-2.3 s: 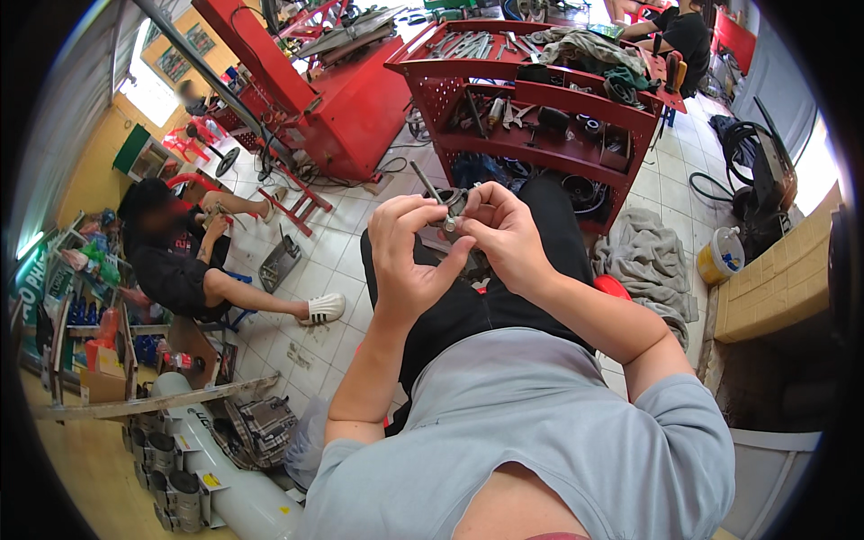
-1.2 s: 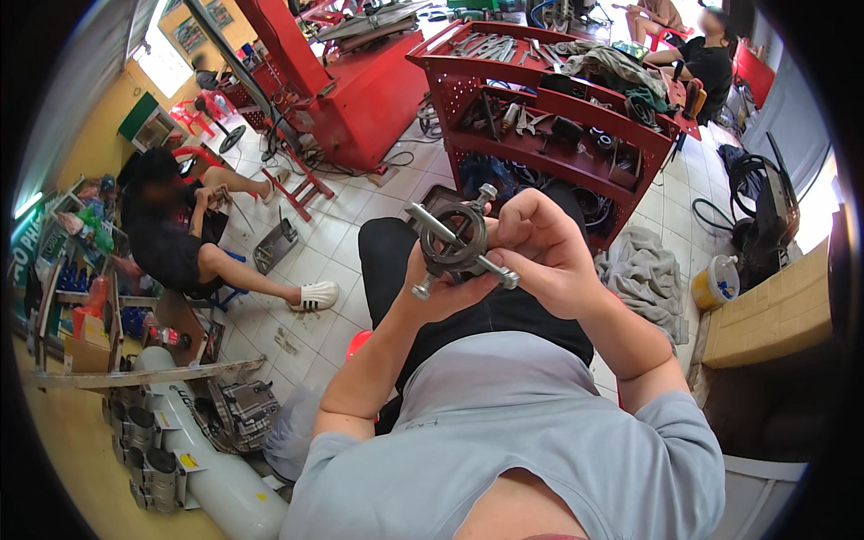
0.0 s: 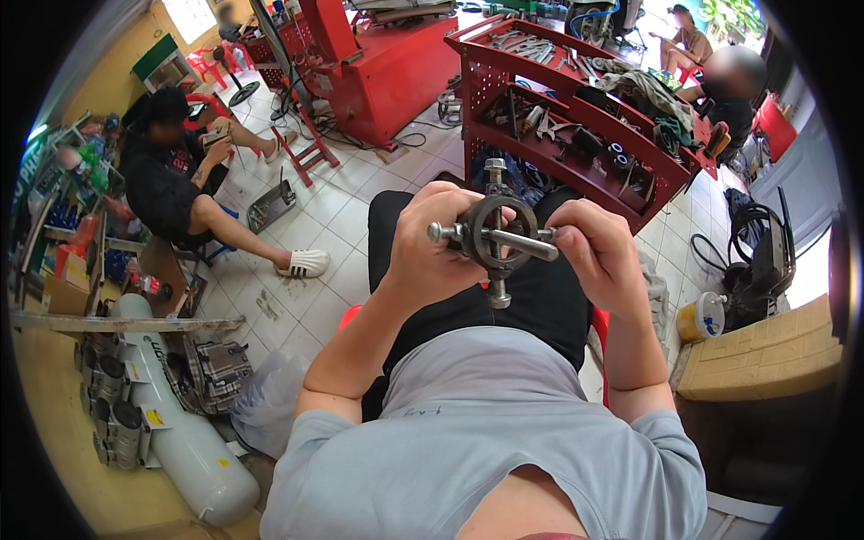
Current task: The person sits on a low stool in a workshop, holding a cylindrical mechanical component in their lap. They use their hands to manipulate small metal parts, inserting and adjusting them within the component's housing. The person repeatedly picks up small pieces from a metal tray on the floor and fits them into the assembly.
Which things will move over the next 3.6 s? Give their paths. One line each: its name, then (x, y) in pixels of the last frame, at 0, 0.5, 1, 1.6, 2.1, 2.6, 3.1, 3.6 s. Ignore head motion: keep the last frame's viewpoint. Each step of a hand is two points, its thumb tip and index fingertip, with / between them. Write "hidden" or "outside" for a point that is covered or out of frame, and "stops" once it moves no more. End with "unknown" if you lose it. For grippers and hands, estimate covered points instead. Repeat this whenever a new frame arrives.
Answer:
cylindrical metal assembly with ring clamp and bolts: (494, 234) (501, 220) (502, 215) (488, 211) (486, 222) (483, 222) (479, 222) (477, 231)
left hand: (504, 248)/(498, 218) (501, 235)/(498, 208) (505, 239)/(502, 211) (508, 245)/(501, 205) (507, 254)/(497, 210) (501, 249)/(483, 214) (498, 250)/(481, 214) (499, 256)/(485, 222)
right hand: (550, 234)/(553, 230) (560, 221)/(550, 208) (550, 226)/(549, 209) (549, 229)/(551, 205) (535, 253)/(552, 210) (537, 251)/(549, 221) (537, 253)/(547, 216) (533, 257)/(544, 228)

